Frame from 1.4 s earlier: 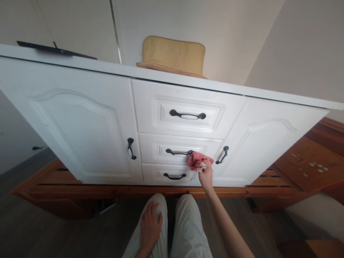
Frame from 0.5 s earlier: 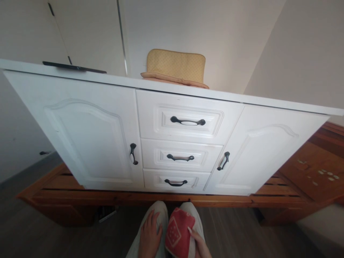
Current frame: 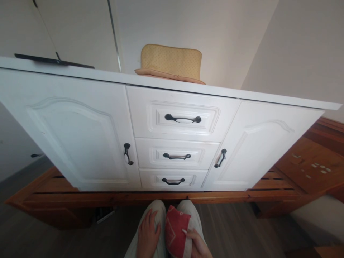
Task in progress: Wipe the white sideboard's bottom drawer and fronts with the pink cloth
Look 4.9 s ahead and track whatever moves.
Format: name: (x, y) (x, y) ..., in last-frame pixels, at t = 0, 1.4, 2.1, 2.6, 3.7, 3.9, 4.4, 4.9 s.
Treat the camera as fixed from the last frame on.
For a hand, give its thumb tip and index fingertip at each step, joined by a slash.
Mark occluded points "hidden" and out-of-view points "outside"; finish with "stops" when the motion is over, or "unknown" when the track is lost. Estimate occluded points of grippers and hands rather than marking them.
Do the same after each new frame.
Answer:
pink cloth: (178, 231) (178, 225) stops
right hand: (187, 235)/(182, 226) (186, 231)/(180, 224) (186, 230)/(180, 225) stops

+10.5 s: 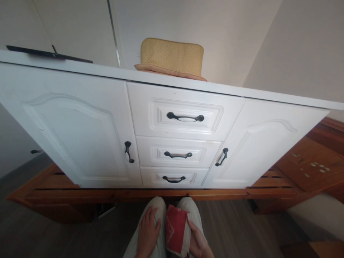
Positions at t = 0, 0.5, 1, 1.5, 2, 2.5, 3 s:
left hand: (156, 221)/(156, 210) (156, 220)/(156, 211) (156, 220)/(156, 210) (156, 220)/(156, 210) (156, 220)/(156, 210) (155, 215)/(155, 206) (176, 178)/(180, 173)

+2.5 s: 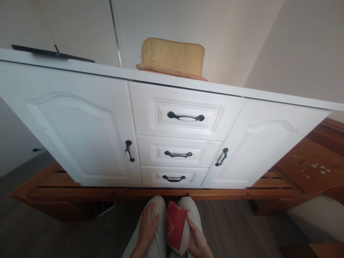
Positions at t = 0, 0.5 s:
left hand: (155, 214)/(155, 204) (176, 177)/(180, 172)

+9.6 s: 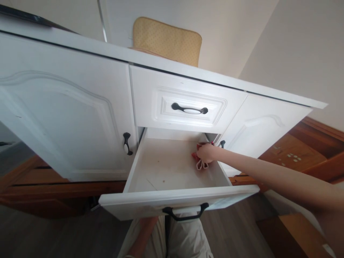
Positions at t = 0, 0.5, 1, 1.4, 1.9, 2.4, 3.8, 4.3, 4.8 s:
pink cloth: hidden (216, 174) (258, 210) (256, 197) (241, 168) (172, 135) (195, 196) (191, 210) (193, 212)
white drawer with black handle: (182, 197) (182, 197) (182, 198) (179, 174) (177, 145) stops

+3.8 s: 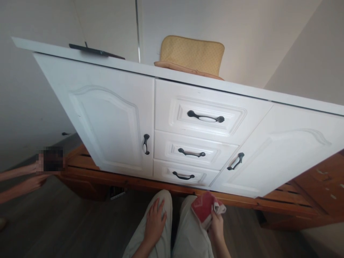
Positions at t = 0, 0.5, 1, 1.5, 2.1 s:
pink cloth: (205, 209) (200, 224) (202, 226) stops
left hand: (162, 213)/(163, 201) (174, 199)/(176, 188) (188, 181)/(190, 174) (184, 190)/(187, 186) (184, 182)/(187, 178)
right hand: (211, 207)/(211, 204) (209, 227)/(204, 222) stops

